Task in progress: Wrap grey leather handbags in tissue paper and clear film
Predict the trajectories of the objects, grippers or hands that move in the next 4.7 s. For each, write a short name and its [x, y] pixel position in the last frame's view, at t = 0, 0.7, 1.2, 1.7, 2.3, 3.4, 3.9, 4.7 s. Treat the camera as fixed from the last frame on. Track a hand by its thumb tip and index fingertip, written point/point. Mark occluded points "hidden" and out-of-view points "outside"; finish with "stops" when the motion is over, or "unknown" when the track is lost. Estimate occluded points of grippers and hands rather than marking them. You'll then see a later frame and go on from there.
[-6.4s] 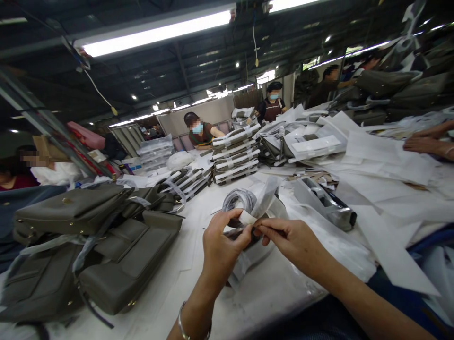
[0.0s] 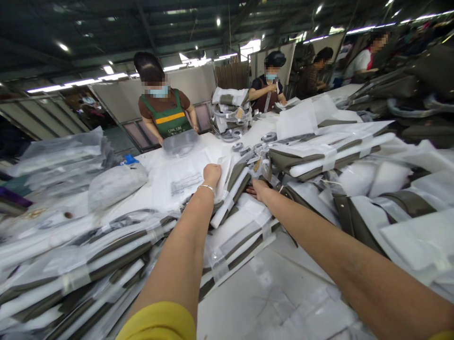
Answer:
grey handbag wrapped in tissue: [226, 189] [227, 192] [223, 207] outside hidden hidden hidden hidden
left hand: [223, 167]/[219, 168] [233, 167]/[228, 170] [232, 188]/[237, 185] unknown
right hand: [249, 177]/[248, 181] [243, 168]/[241, 171] [255, 203]/[255, 200] unknown

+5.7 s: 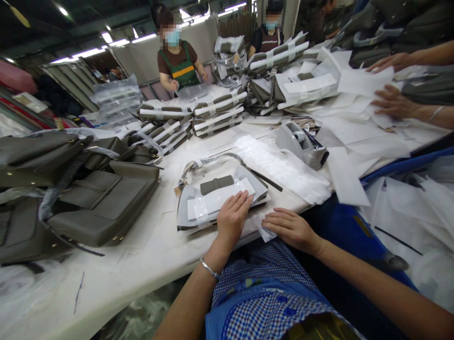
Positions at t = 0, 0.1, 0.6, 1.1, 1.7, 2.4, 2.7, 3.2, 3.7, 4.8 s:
grey handbag wrapped in tissue: [219, 196] [219, 197] [217, 197] [210, 196] [210, 198] stops
strip of clear tape: hidden hidden hidden hidden hidden hidden [311, 128] [320, 166] [259, 198] [245, 193]
right hand: [275, 229]/[263, 226] [272, 228]/[262, 227] [272, 222]/[263, 224] [247, 190]/[246, 192] [244, 186]/[244, 183] [300, 134]/[300, 139] [313, 121]/[313, 131] [318, 159]/[322, 164] [262, 193]/[262, 195] [247, 193]/[243, 188]

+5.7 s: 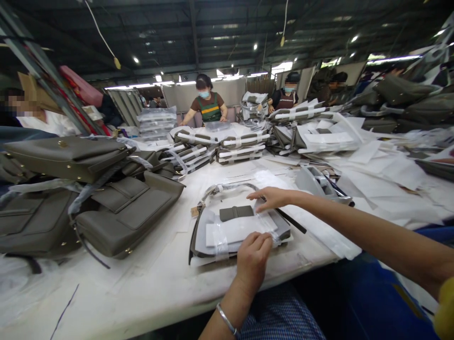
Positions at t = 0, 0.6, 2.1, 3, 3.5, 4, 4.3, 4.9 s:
grey handbag wrapped in tissue: [238, 228] [236, 227] [227, 109] [199, 135] stops
grey leather handbag with gold clasp: [129, 212] [129, 212] [129, 212] [129, 212] [139, 204] [144, 184] [143, 157] [242, 237]
left hand: [271, 243]/[275, 242] [268, 245]/[277, 241] [241, 105]/[247, 80] [215, 168]/[216, 157] [154, 222]/[144, 197] [131, 194]/[131, 186] [115, 173]/[120, 167] [256, 289]/[260, 295]

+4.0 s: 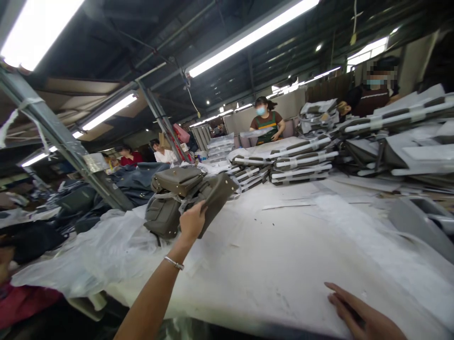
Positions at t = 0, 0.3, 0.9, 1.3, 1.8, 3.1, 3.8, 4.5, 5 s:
grey leather handbag with gold clasp: [211, 200] [213, 185] [290, 267] [285, 254] [289, 255] [293, 259] [285, 267] [285, 270] [282, 260]
white tissue paper sheet: hidden hidden hidden hidden hidden hidden [224, 227] [215, 227] [294, 293]
left hand: [205, 208]/[205, 202] [201, 197]/[202, 192] [303, 327]/[310, 339] [277, 293]/[284, 252] [267, 280]/[285, 271] [297, 311]/[303, 285] [292, 302]/[298, 281] [289, 303]/[294, 280] unknown

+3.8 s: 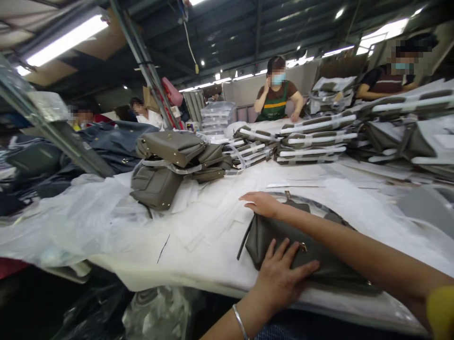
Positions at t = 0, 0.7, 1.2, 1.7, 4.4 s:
grey leather handbag with gold clasp: [305, 247] [307, 251] [301, 240] [296, 231] hidden
white tissue paper sheet: [231, 203] [222, 202] [313, 273] [299, 250] [292, 242]
right hand: [247, 204]/[240, 200] [243, 187]/[229, 186] [353, 200]/[329, 196] [341, 262]/[306, 240] [319, 276]/[301, 247]

